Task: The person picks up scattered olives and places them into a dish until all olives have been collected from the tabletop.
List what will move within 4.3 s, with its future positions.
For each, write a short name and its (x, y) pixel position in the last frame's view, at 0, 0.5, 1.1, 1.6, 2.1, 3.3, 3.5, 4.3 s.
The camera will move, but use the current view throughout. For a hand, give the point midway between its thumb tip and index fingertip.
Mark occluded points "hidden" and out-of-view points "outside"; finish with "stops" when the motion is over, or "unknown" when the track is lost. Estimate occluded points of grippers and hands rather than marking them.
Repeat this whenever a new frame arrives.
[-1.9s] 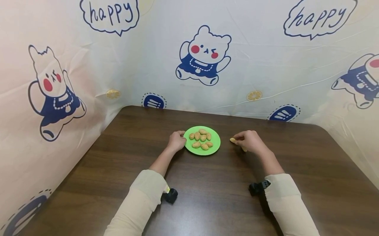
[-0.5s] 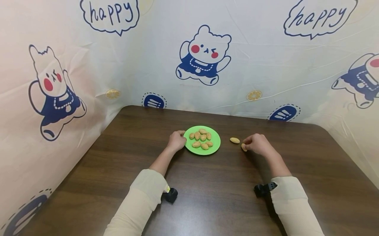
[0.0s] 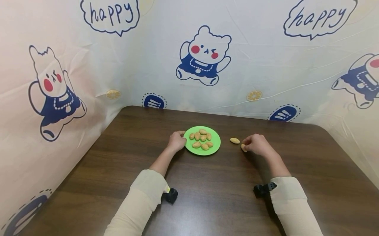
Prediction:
tan olive: (244, 147) (243, 146) (238, 143) (233, 142) (228, 141) (216, 141) (214, 141) (212, 141)
right hand: (238, 146) (237, 145) (232, 143) (227, 141) (222, 140) (210, 140) (208, 139) (206, 139)

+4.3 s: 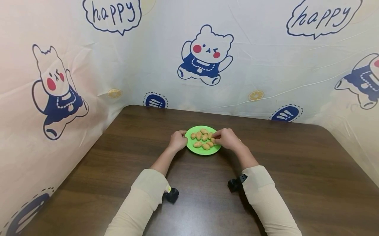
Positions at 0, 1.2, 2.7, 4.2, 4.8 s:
tan olive: hidden hidden (236, 140) (219, 135) (212, 134)
right hand: (207, 139) (219, 133) (231, 139) (213, 134) (206, 134)

